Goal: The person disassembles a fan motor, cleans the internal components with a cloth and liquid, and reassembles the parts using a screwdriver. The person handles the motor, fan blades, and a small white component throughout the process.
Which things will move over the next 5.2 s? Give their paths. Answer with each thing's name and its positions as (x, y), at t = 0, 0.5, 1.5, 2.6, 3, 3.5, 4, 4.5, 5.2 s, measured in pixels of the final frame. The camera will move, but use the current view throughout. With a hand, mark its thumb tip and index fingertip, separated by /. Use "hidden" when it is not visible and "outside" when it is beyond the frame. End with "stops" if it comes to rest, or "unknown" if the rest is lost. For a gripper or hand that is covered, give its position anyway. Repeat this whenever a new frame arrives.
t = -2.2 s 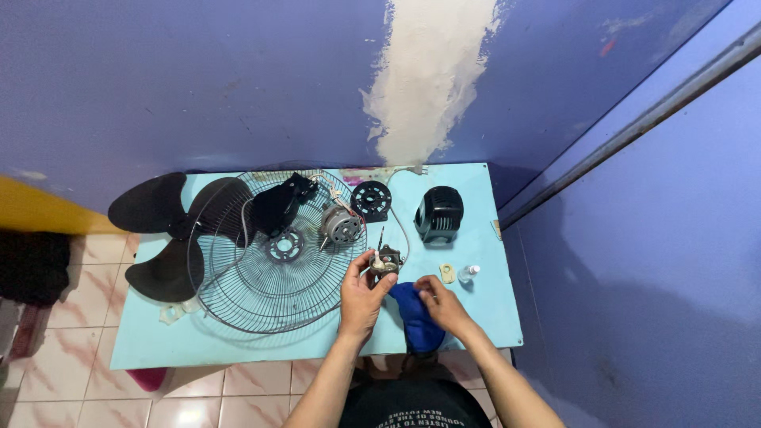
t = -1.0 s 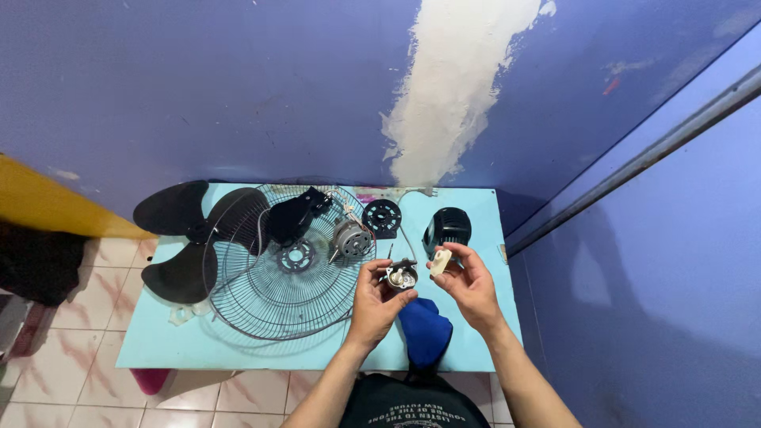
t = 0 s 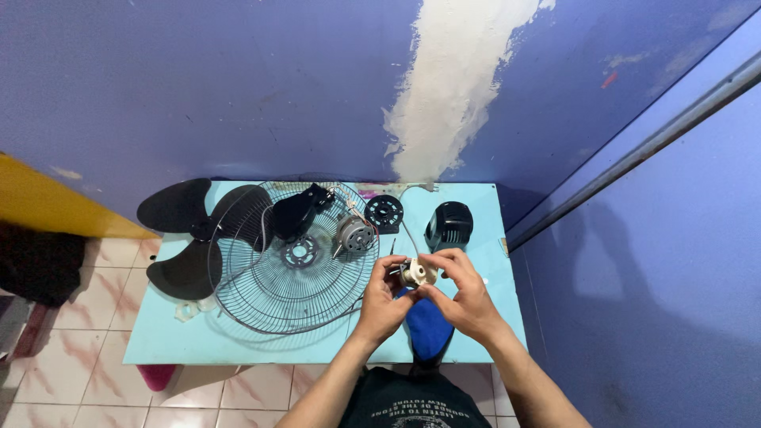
dark metal fan gearbox housing: (405, 275) (407, 276) (419, 273) (423, 272) (369, 264) (356, 267) (364, 267) (365, 259) (374, 256)
white plastic gearbox cover: (420, 273) (420, 276) (421, 278) (424, 276) (370, 264) (358, 268) (365, 269) (365, 262) (374, 263)
left hand: (422, 291)/(407, 260) (421, 294)/(412, 260) (410, 280)/(411, 261) (427, 289)/(417, 259) (377, 275)/(362, 252) (360, 280)/(354, 256) (367, 282)/(363, 255) (368, 276)/(362, 250) (380, 272)/(369, 250)
right hand: (424, 289)/(424, 258) (423, 294)/(417, 264) (431, 295)/(434, 258) (440, 289)/(438, 258) (423, 284)/(419, 275) (409, 274)/(410, 270) (397, 266)/(402, 266) (395, 259)/(397, 257) (393, 255)/(390, 249)

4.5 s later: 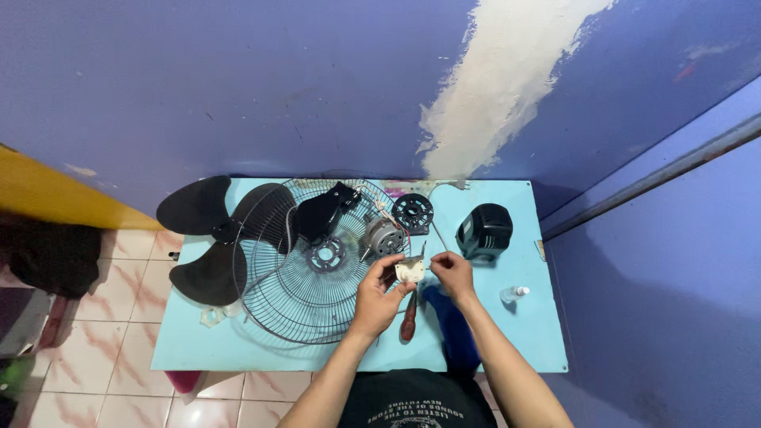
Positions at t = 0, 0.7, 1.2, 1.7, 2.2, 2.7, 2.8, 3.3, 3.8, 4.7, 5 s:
dark metal fan gearbox housing: (408, 267) (421, 267) (417, 268) (411, 271) (386, 257) (383, 257) (381, 255) (383, 262) (389, 263) stops
white plastic gearbox cover: (409, 271) (422, 274) (418, 276) (412, 275) (387, 259) (384, 257) (382, 254) (387, 261) (392, 263) stops
red-handled screwdriver: (415, 295) (415, 295) (415, 295) (415, 295) (415, 295) (416, 294) (417, 286) (495, 252) (482, 253) (477, 254) (467, 260)
small metal screw: (429, 263) (432, 260) (426, 264) (422, 261) (398, 250) (396, 250) (395, 247) (399, 255) (404, 256) stops
left hand: (412, 285)/(404, 258) (428, 284)/(415, 260) (428, 287)/(413, 263) (419, 287)/(405, 263) (392, 269)/(381, 248) (387, 268)/(380, 243) (385, 268)/(378, 242) (393, 272)/(385, 245) (397, 273)/(390, 247) stops
right hand: (429, 261)/(430, 259) (438, 264)/(434, 256) (432, 269)/(431, 259) (423, 262)/(425, 259) (420, 292)/(411, 284) (419, 314)/(411, 305) (426, 304)/(415, 289) (532, 239)/(537, 223) (514, 234)/(518, 220) (510, 234)/(516, 219) (496, 243)/(503, 220)

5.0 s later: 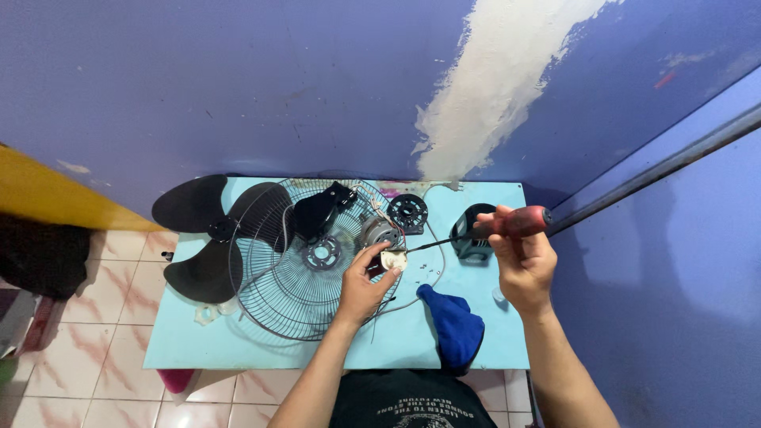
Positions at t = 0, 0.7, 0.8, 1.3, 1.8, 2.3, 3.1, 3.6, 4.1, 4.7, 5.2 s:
dark metal fan gearbox housing: (389, 260) (399, 269) (399, 269) (404, 270) (405, 268) (407, 267) (405, 267) (405, 265) stops
white plastic gearbox cover: (394, 260) (403, 269) (405, 269) (408, 270) (410, 268) (412, 268) (408, 267) (408, 265) stops
red-handled screwdriver: (480, 232) (480, 216) (482, 218) (483, 216) (491, 214) (490, 208) (498, 209) (503, 211) (505, 212) (494, 209) (483, 215)
small metal screw: (405, 252) (417, 263) (417, 265) (422, 264) (423, 263) (425, 262) (422, 260) (422, 258) stops
left hand: (398, 270)/(390, 244) (406, 280)/(402, 252) (407, 280)/(403, 252) (411, 281)/(407, 253) (412, 280)/(408, 253) (414, 280)/(410, 253) (411, 278)/(406, 252) (412, 275)/(407, 249) (413, 276)/(406, 249) (414, 274)/(408, 247) (409, 272)/(402, 246)
right hand: (494, 237)/(501, 214) (474, 212)/(480, 191) (471, 213)/(477, 198) (466, 224)/(468, 204) (455, 230)/(452, 225) (451, 232)/(448, 226) (452, 233)/(453, 230) (453, 233)/(449, 226) (452, 234)/(449, 229) (448, 232)/(446, 226) (461, 230)/(468, 199)

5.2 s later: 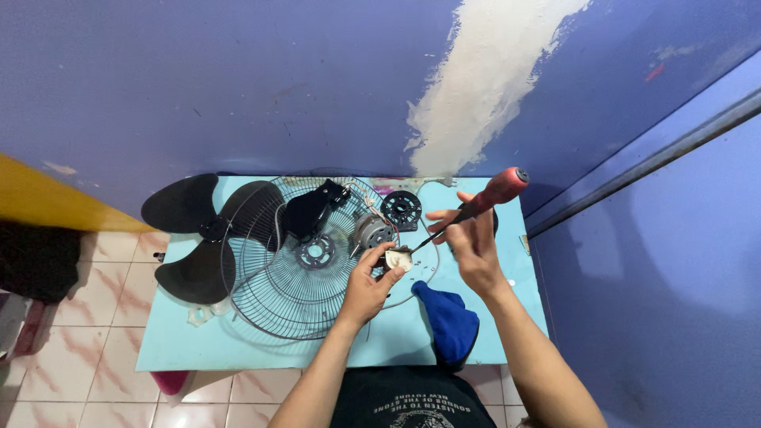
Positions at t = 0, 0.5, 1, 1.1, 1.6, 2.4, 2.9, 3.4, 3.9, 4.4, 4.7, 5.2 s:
dark metal fan gearbox housing: (395, 259) (393, 264) (390, 263) (388, 263) (381, 261) (379, 264) (382, 266) (389, 269) (382, 258) (389, 262) (392, 271) (394, 273)
white plastic gearbox cover: (398, 259) (397, 264) (393, 263) (392, 263) (385, 262) (383, 263) (387, 265) (394, 269) (381, 250) (388, 254) (392, 264) (394, 268)
red-handled screwdriver: (467, 210) (464, 214) (463, 220) (463, 223) (460, 228) (464, 230) (468, 228) (471, 229) (468, 229) (454, 277) stops
small metal screw: (410, 253) (408, 258) (405, 257) (404, 257) (396, 255) (393, 254) (397, 256) (405, 261) hidden hidden hidden hidden
left hand: (403, 269)/(396, 244) (402, 273)/(396, 249) (398, 273)/(392, 249) (397, 273)/(391, 249) (392, 271)/(386, 250) (390, 273)/(383, 251) (392, 276)/(386, 252) (399, 279)/(393, 255) (370, 253)/(377, 242) (377, 257)/(382, 247) (384, 268)/(384, 257) (388, 274)/(386, 261)
right hand: (454, 227)/(461, 196) (457, 223)/(530, 183) (474, 222)/(529, 173) (480, 219)/(514, 172) (487, 214)/(512, 185) (494, 213)/(517, 198) (491, 212)/(516, 196) (485, 209)/(514, 191) (467, 253)/(485, 239) (444, 302)/(446, 296) (450, 306)/(444, 295) (451, 297)/(447, 288)

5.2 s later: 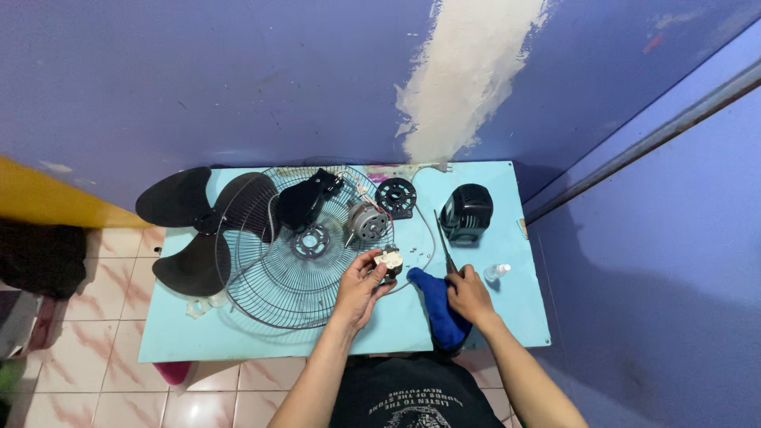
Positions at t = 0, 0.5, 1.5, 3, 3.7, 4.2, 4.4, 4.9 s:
dark metal fan gearbox housing: (389, 265) (388, 254) (391, 243) (404, 254) (405, 244) (397, 242) (394, 240) (383, 234)
white plastic gearbox cover: (389, 259) (392, 253) (395, 244) (410, 254) (409, 244) (399, 240) (395, 239) (386, 234)
red-handled screwdriver: (451, 264) (441, 235) (441, 235) (441, 235) (441, 235) (453, 266) (452, 265) (492, 233)
small metal screw: hidden hidden (410, 249) (416, 262) (416, 254) (403, 251) (399, 250) (393, 244)
left hand: (383, 266)/(381, 252) (387, 263)/(384, 243) (396, 255)/(389, 234) (415, 268)/(406, 243) (406, 256)/(402, 234) (396, 252)/(389, 228) (393, 250)/(386, 224) (391, 247)/(380, 224)
right hand: (450, 287)/(446, 278) (433, 263)/(433, 260) (415, 254)/(413, 247) (423, 266)/(421, 263) (441, 251)/(438, 247) (450, 290)/(463, 276) (454, 286)/(466, 276) (487, 233)/(500, 224)

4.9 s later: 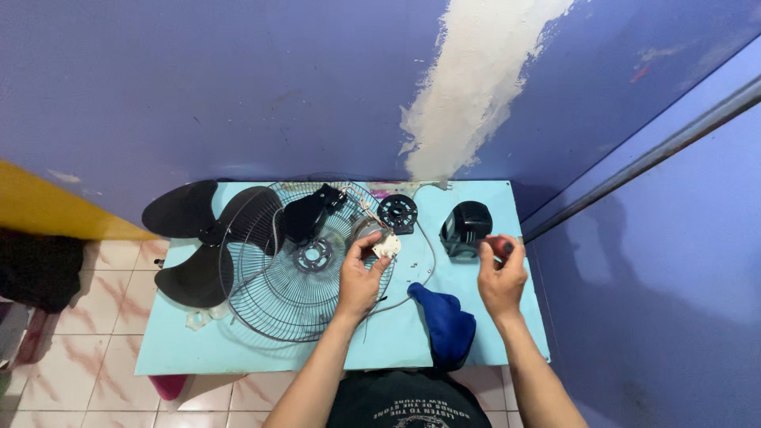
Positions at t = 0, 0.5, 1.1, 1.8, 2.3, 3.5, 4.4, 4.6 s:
dark metal fan gearbox housing: (383, 246) (382, 248) (381, 249) (383, 252) (384, 252) (390, 263) stops
white plastic gearbox cover: (386, 246) (386, 248) (385, 249) (387, 251) (389, 251) (395, 263) stops
red-handled screwdriver: (490, 245) (489, 248) (480, 246) (478, 246) (476, 246) (451, 224) stops
small metal screw: (392, 256) (394, 258) (393, 257) (394, 259) (396, 260) (398, 273) stops
left hand: (391, 259)/(380, 237) (392, 260)/(379, 237) (392, 262)/(379, 239) (392, 261)/(382, 241) (393, 263)/(384, 240) (395, 273)/(392, 250) stops
right hand: (484, 245)/(496, 237) (541, 238)/(538, 230) (527, 235)/(524, 229) (521, 234)/(522, 227) (512, 240)/(526, 215) (485, 211)/(500, 181) (460, 222)/(488, 191) (477, 217)/(496, 186)

